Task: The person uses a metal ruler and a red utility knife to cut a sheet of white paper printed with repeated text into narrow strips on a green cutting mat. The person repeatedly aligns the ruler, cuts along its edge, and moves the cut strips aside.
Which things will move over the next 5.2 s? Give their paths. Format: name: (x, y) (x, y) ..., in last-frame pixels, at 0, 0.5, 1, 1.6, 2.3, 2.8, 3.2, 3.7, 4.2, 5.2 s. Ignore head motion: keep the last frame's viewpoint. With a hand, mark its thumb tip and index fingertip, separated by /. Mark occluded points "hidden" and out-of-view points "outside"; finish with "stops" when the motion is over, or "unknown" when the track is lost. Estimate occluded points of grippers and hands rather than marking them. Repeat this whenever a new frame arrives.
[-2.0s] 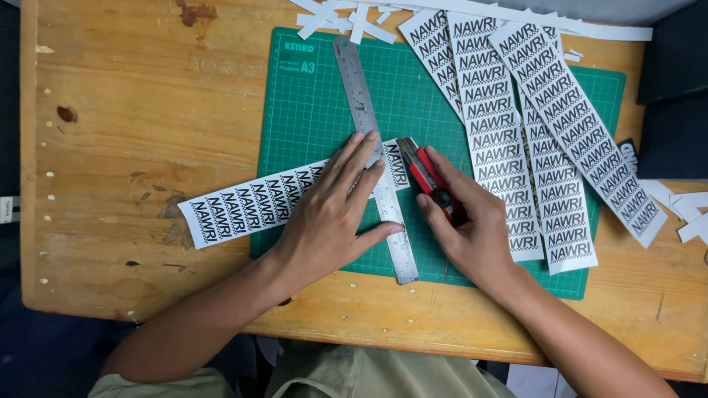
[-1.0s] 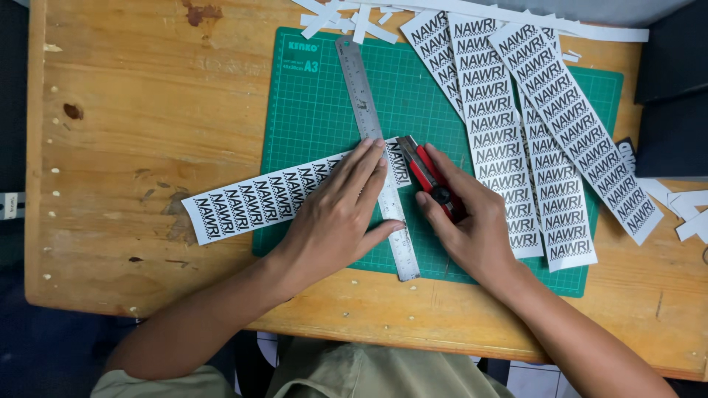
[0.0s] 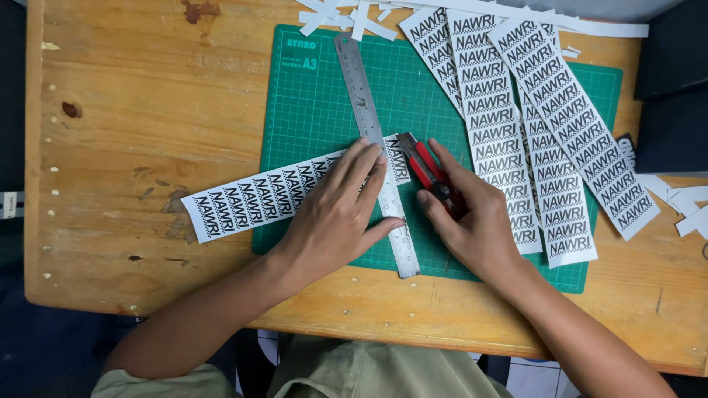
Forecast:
red utility knife: (430, 176) (409, 171) (405, 169) (392, 161) (396, 175) (407, 207) (411, 214) (459, 194) (453, 192) (692, 140)
printed NAWRI paper strip: (294, 190) (278, 202) (267, 207) (266, 206) (262, 200) (261, 203) (260, 205) (262, 207) (266, 212) (388, 202)
small cut NAWRI label: hidden hidden hidden hidden (384, 168) (384, 168) (384, 168) (399, 160) (408, 154) outside
left hand: (405, 220)/(385, 159) (400, 219)/(382, 169) (398, 222)/(378, 172) (394, 225)/(376, 180) (392, 224)/(376, 179) (398, 220)/(381, 167) (401, 222)/(393, 164) (403, 221)/(409, 160) (398, 218)/(413, 160) (562, 106)/outside
right hand: (422, 195)/(431, 141) (408, 193)/(410, 144) (406, 192)/(404, 143) (407, 194)/(393, 140) (414, 215)/(398, 160) (416, 247)/(413, 197) (423, 252)/(415, 196) (459, 216)/(456, 171) (453, 211)/(447, 166) (659, 155)/outside

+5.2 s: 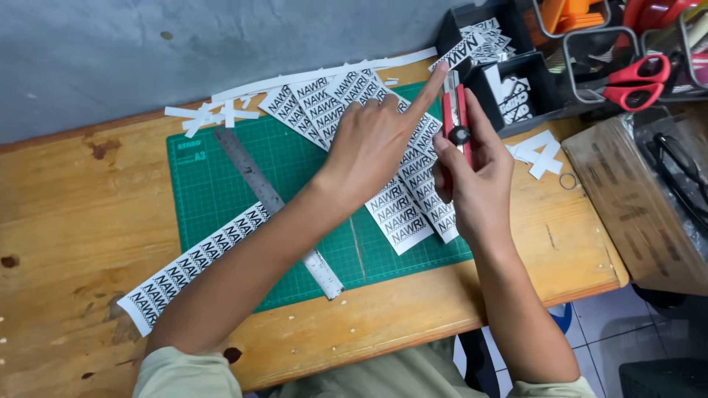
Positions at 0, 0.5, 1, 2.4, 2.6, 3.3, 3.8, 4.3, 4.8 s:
red utility knife: (456, 119) (486, 103) (490, 94) (321, 216) (324, 215) (322, 217) (305, 203) stops
printed NAWRI paper strip: (197, 265) (197, 265) (197, 265) (155, 272) (160, 271) (158, 264) (159, 264) (165, 249) (171, 239)
small cut NAWRI label: (451, 57) (500, 40) hidden hidden hidden hidden hidden hidden hidden
left hand: (387, 125)/(445, 66) (436, 107)/(481, 52) (430, 105)/(472, 37) (257, 225)/(267, 188) (266, 226)/(270, 196) (298, 253)/(259, 203) (303, 242)/(263, 191) stops
right hand: (438, 137)/(464, 87) (472, 108)/(499, 75) (468, 114)/(505, 69) (325, 232)/(312, 193) (325, 231)/(314, 193) (325, 231)/(310, 196) (302, 217)/(294, 176) (307, 222)/(298, 182) (307, 222)/(297, 181)

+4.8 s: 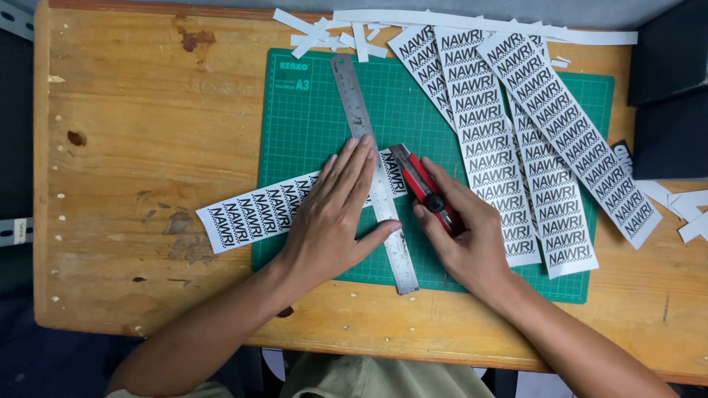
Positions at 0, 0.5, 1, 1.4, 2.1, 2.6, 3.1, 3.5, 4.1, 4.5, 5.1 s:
red utility knife: (425, 190) (424, 190) (425, 191) (424, 190) (424, 191) (426, 186) (410, 186) (401, 182) (397, 183) (391, 178) (432, 161)
printed NAWRI paper strip: (301, 201) (300, 202) (301, 201) (300, 201) (300, 202) (297, 204) stops
left hand: (403, 222)/(377, 151) (403, 221)/(376, 151) (401, 223)/(379, 166) (399, 218)/(378, 163) (400, 218)/(378, 169) (399, 220)/(377, 171) stops
right hand: (418, 206)/(426, 157) (418, 206)/(425, 158) (418, 208)/(426, 158) (418, 208)/(425, 157) (418, 207)/(426, 158) (418, 203)/(424, 155) (413, 208)/(410, 163) (416, 209)/(398, 165) (405, 205)/(389, 158) (408, 208)/(389, 159) (435, 184)/(435, 133)

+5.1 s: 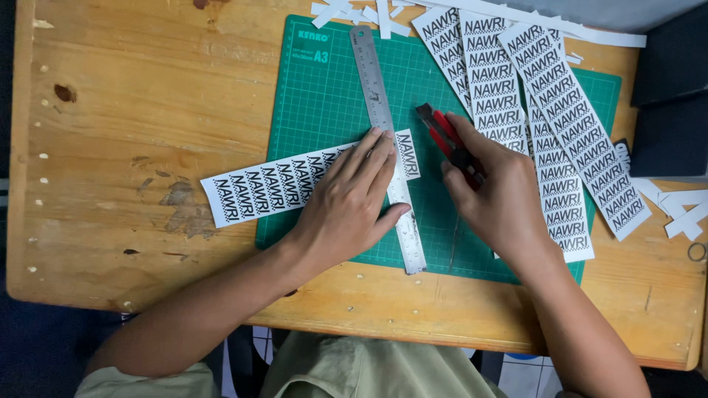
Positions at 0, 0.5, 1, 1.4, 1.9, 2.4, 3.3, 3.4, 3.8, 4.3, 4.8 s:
red utility knife: (449, 143) (427, 162) (412, 160) (407, 158) (405, 162) (415, 205) (475, 208) (493, 202) (694, 149) outside (700, 151)
small cut NAWRI label: hidden hidden hidden hidden hidden (430, 167) (451, 154) (469, 147) outside outside hidden
left hand: (410, 205)/(394, 154) (410, 206)/(395, 153) (406, 208)/(394, 154) (402, 208)/(391, 154) (400, 209)/(388, 160) (408, 207)/(392, 149) (414, 204)/(451, 165) (421, 196)/(475, 158) (545, 116)/(691, 74) (626, 116)/outside (574, 128)/(668, 69)
right hand: (450, 166)/(454, 115) (433, 184)/(427, 135) (422, 191)/(415, 140) (419, 189)/(413, 140) (420, 198)/(409, 144) (431, 248)/(423, 196) (465, 223)/(474, 176) (485, 220)/(498, 173) (669, 162)/outside outside (678, 166)/outside

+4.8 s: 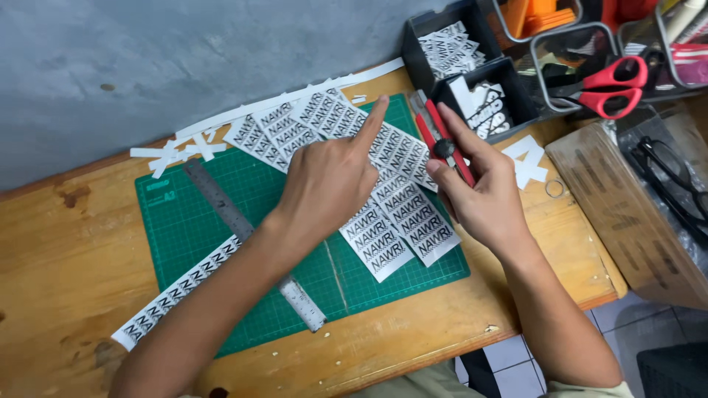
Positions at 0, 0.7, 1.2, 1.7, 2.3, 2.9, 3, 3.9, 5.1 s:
red utility knife: (440, 140) (314, 230) (274, 229) (290, 225) (280, 229) (285, 231) (286, 231) (294, 230) (293, 227)
printed NAWRI paper strip: (177, 290) (177, 306) (195, 291) (195, 289) stops
left hand: (361, 162)/(382, 99) (258, 297)/(219, 252) (274, 287)/(229, 242) (290, 279)/(246, 232) (286, 279)/(238, 231) stops
right hand: (431, 160)/(438, 105) (327, 252)/(303, 210) (278, 247)/(264, 203) (295, 243)/(282, 200) (288, 250)/(271, 203) (291, 255)/(277, 206) (294, 254)/(278, 207) (296, 256)/(288, 209) (296, 250)/(285, 202)

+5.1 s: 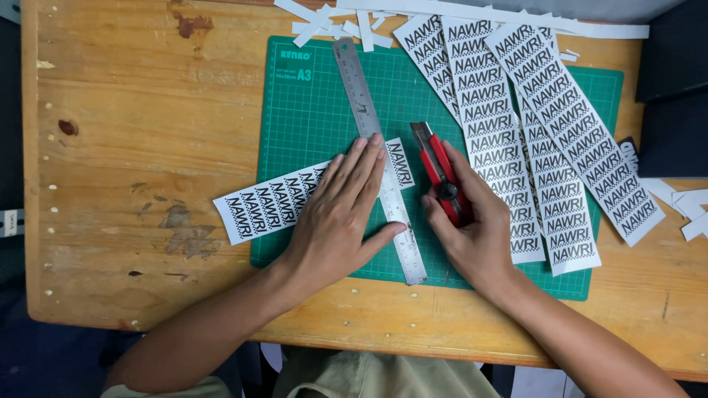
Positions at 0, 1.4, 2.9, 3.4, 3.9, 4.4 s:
red utility knife: (440, 174) (405, 174) (405, 197) (411, 212) (468, 181) (449, 195)
left hand: (408, 226)/(387, 152) (403, 228)/(383, 172) stops
right hand: (428, 199)/(449, 143) (419, 205)/(408, 153) (430, 243)/(408, 179) (435, 260)/(416, 200) (471, 206)/(454, 153) (456, 216)/(438, 167)

